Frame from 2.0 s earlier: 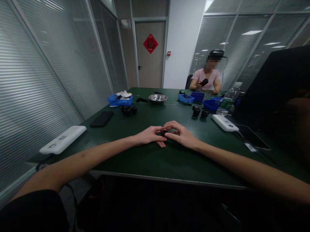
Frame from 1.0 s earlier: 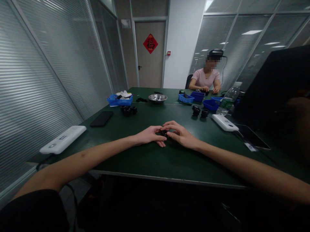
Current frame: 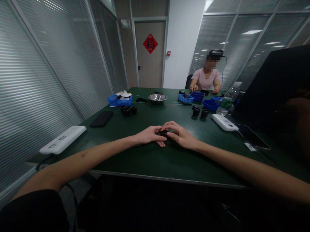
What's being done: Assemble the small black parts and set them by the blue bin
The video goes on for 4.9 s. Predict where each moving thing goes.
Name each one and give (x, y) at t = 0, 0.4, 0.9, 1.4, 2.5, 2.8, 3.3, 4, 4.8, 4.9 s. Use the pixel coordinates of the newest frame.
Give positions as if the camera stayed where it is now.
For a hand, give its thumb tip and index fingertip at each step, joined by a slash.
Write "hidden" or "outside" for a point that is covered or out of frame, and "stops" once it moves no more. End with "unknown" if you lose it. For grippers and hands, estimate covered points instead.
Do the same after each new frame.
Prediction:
right hand: (167, 133)/(162, 132) (165, 135)/(165, 131) (165, 134)/(163, 131) (165, 135)/(164, 131) (170, 128)/(166, 127) (165, 135)/(163, 131) (166, 134)/(162, 128) stops

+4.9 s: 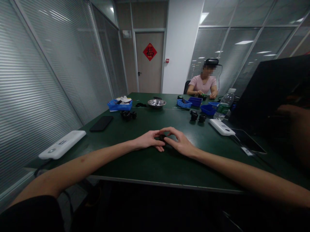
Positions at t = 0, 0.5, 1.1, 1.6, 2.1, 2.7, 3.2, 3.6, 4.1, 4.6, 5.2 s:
right hand: (165, 139)/(161, 132) (164, 139)/(162, 131) (165, 139)/(161, 132) (164, 139)/(161, 132) (163, 140)/(161, 133) (166, 138)/(161, 133) (166, 140)/(161, 135) stops

